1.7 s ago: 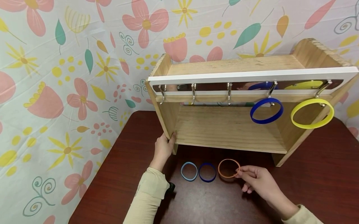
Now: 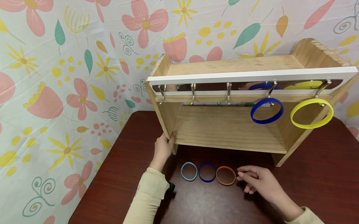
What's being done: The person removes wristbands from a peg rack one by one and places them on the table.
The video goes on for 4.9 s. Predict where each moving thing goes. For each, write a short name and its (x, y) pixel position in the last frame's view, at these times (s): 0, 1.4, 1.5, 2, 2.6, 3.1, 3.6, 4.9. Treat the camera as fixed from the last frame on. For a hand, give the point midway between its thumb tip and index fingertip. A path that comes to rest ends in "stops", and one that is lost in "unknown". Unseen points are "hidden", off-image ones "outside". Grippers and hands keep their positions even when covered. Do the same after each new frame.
right hand: (245, 171) (254, 157) (254, 157) (256, 156) (258, 157) (260, 156) (263, 152) (268, 136)

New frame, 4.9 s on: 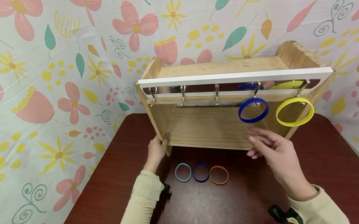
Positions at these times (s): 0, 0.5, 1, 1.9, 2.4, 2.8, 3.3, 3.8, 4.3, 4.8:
large dark blue wristband: (254, 111) (254, 111) (254, 111) (256, 112) (260, 113) (259, 116) (260, 116) (265, 118) (262, 122) (260, 127)
right hand: (256, 135) (258, 129) (259, 125) (265, 123) (268, 125) (268, 128) (271, 129) (273, 128) (272, 133) (272, 138)

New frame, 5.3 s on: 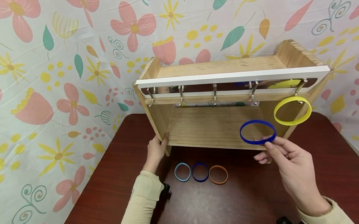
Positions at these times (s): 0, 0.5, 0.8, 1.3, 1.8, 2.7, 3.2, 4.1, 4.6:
large dark blue wristband: (258, 133) (258, 137) (258, 141) (255, 148) (252, 153) (248, 160) (244, 166) (239, 176) (238, 178)
right hand: (271, 143) (272, 146) (272, 149) (269, 157) (266, 162) (262, 167) (258, 172) (254, 180) (254, 183)

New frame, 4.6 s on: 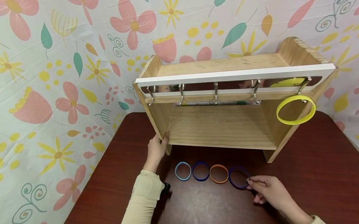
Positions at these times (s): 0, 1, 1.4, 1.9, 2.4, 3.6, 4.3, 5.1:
yellow wristband: (296, 110) (296, 110) (296, 110) (296, 110) (296, 110) (296, 114) (290, 123) (289, 130)
right hand: (255, 182) (264, 163) (274, 150) (285, 134) (298, 126) (304, 127) (300, 135) (301, 144)

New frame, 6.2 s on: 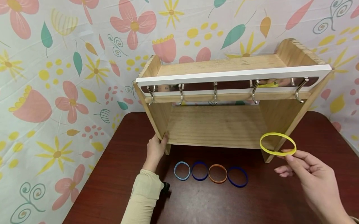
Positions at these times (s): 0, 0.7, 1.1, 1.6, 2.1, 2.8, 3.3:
yellow wristband: (278, 144) (275, 148) (274, 151) (273, 154) (268, 162) (265, 170) (262, 175)
right hand: (292, 155) (289, 159) (289, 161) (286, 165) (283, 171) (280, 178) (276, 181)

